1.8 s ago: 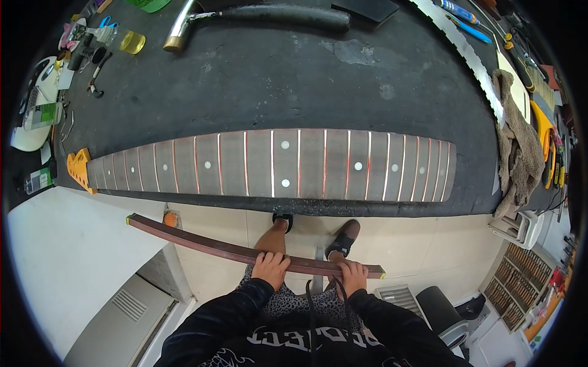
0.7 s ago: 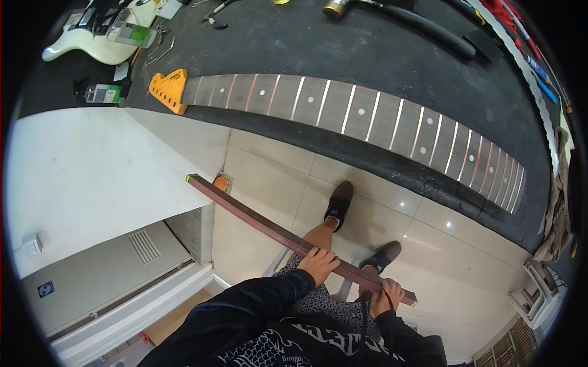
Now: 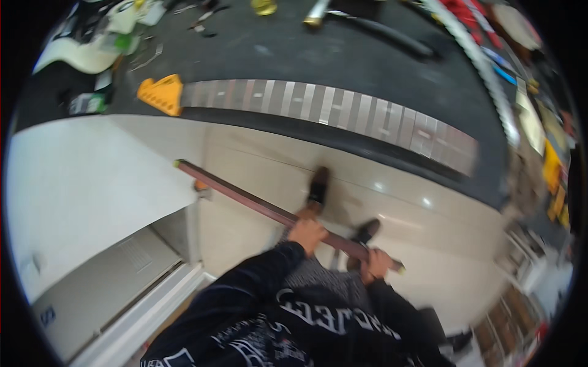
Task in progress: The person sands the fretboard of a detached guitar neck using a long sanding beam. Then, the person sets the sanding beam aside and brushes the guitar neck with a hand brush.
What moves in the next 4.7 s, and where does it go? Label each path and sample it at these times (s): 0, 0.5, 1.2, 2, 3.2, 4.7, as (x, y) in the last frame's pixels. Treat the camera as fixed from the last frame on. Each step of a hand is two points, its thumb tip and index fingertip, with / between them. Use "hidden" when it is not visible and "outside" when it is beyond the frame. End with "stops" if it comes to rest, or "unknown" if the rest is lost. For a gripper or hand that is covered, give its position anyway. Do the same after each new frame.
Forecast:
long reddish-brown sanding beam: (283, 217) (302, 209) (371, 147) (377, 160) (338, 149) (373, 133)
left hand: (315, 239)/(320, 233) (285, 208)/(301, 194) (339, 148)/(358, 122) (390, 177)/(407, 149) (304, 152)/(322, 126) (339, 136)/(354, 113)
right hand: (361, 258)/(367, 246) (396, 253)/(402, 228) (466, 190)/(466, 162) (486, 200)/(486, 171) (438, 195)/(434, 160) (458, 176)/(454, 144)

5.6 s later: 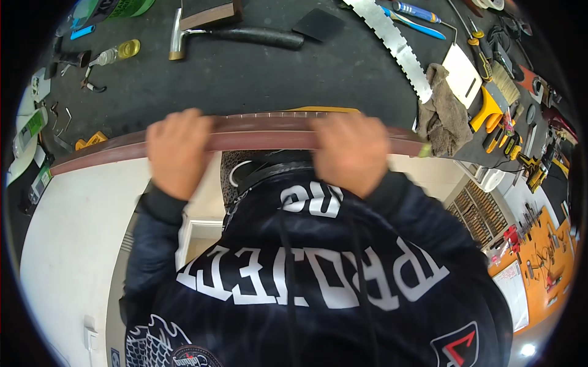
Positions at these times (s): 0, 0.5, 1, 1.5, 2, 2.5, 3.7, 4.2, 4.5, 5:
long reddish-brown sanding beam: (230, 134) (221, 146) (243, 149) (243, 150) hidden (120, 339) (243, 139) (268, 142) (228, 152) (236, 152)
left hand: (217, 135)/(221, 121) (205, 148)/(207, 127) (231, 152)/(238, 130) (222, 156)/(225, 132) unknown
right hand: (332, 140)/(328, 122) (315, 150)/(302, 130) (341, 154)/(333, 134) (337, 150)/(331, 132) (388, 281)/(483, 342) (204, 312)/(189, 348) (331, 149)/(319, 127) (376, 153)/(373, 129) (323, 155)/(310, 136) (330, 154)/(321, 134)

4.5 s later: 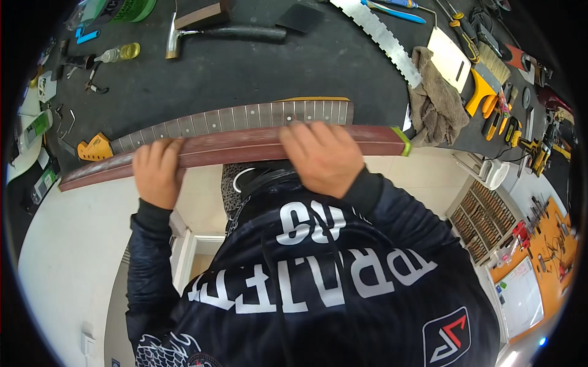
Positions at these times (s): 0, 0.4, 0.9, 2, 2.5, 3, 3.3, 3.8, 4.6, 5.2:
long reddish-brown sanding beam: (221, 149) (229, 148) (216, 143) (239, 123) (217, 146) (237, 152) (223, 151) (231, 138) (231, 128) (256, 123)
left hand: (185, 158)/(192, 133) (197, 157)/(203, 132) (180, 154)/(178, 128) (220, 139)/(213, 111) (188, 155)/(177, 131) (218, 165)/(213, 138) (197, 160)/(191, 135) (211, 153)/(205, 130) (211, 144)/(202, 123) (240, 137)/(236, 118)
right hand: (316, 148)/(302, 129) (324, 147)/(313, 126) (290, 143)/(284, 128) (340, 126)/(334, 108) (284, 148)/(278, 134) (329, 151)/(323, 135) (298, 154)/(294, 140) (324, 139)/(316, 123) (320, 129)/(317, 116) (358, 124)/(354, 110)

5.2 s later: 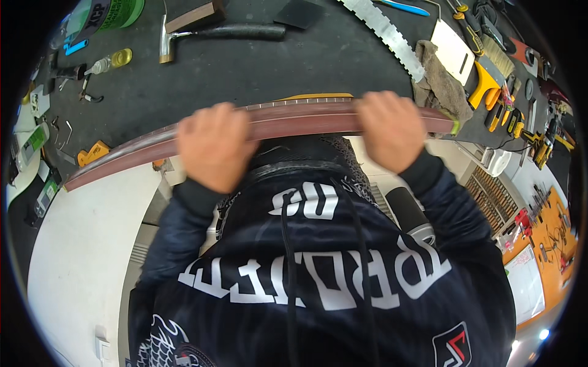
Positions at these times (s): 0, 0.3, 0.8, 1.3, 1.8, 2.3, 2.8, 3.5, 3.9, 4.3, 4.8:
long reddish-brown sanding beam: (259, 122) (269, 130) (259, 137) (226, 136) (229, 128) (260, 121) (255, 132) (266, 132) (265, 129) (262, 120) (262, 123)
left hand: (244, 136)/(238, 118) (270, 141)/(273, 118) (243, 149)/(243, 125) (193, 147)/(189, 124) (198, 146)/(195, 120) (268, 136)/(268, 112) (238, 143)/(237, 121) (259, 143)/(258, 123) (254, 141)/(252, 124) (254, 134)/(256, 104) (252, 131)/(250, 117)
right hand: (362, 121)/(358, 107) (379, 126)/(377, 115) (357, 138)/(354, 129) (301, 134)/(297, 127) (315, 126)/(312, 116) (382, 118)/(379, 107) (352, 131)/(353, 123) (369, 128)/(369, 119) (373, 121)/(366, 111) (379, 117)/(373, 104) (370, 118)/(365, 109)

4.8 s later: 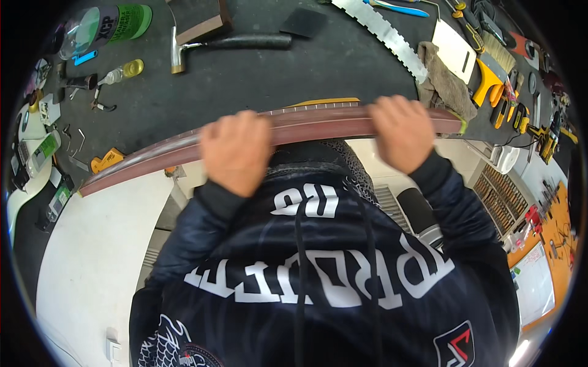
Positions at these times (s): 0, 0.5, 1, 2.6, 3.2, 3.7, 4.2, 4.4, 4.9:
long reddish-brown sanding beam: (274, 128) (241, 139) (243, 148) (244, 130) (271, 135) (264, 147) (253, 151) (281, 145) (274, 117)
left hand: (265, 137)/(262, 123) (204, 155)/(201, 130) (205, 160)/(203, 139) (211, 143)/(209, 122) (257, 141)/(256, 125) (236, 152)/(239, 137) (215, 159)/(216, 138) (275, 153)/(276, 140) (237, 132)/(239, 109)
right hand: (378, 121)/(373, 113) (306, 139)/(307, 135) (310, 149)/(306, 142) (323, 121)/(318, 111) (371, 126)/(365, 119) (348, 146)/(343, 135) (326, 146)/(323, 138) (381, 139)/(379, 129) (363, 113)/(356, 100)

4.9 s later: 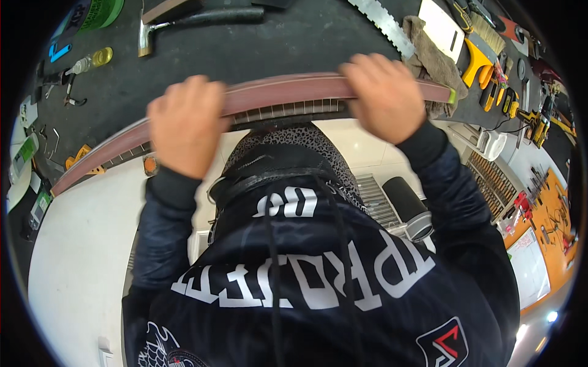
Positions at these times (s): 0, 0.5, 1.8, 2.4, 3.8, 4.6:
long reddish-brown sanding beam: (246, 96) (215, 120) (234, 130) (242, 120) (226, 126) (218, 128)
left hand: (208, 117)/(209, 91) (182, 134)/(178, 117) (201, 143)/(201, 120) (206, 137)/(206, 114) (200, 138)/(198, 115) (189, 140)/(187, 129)
right hand: (344, 88)/(336, 74) (304, 106)/(300, 98) (323, 119)/(322, 113) (332, 110)/(329, 100) (323, 110)/(318, 102) (309, 114)/(307, 108)

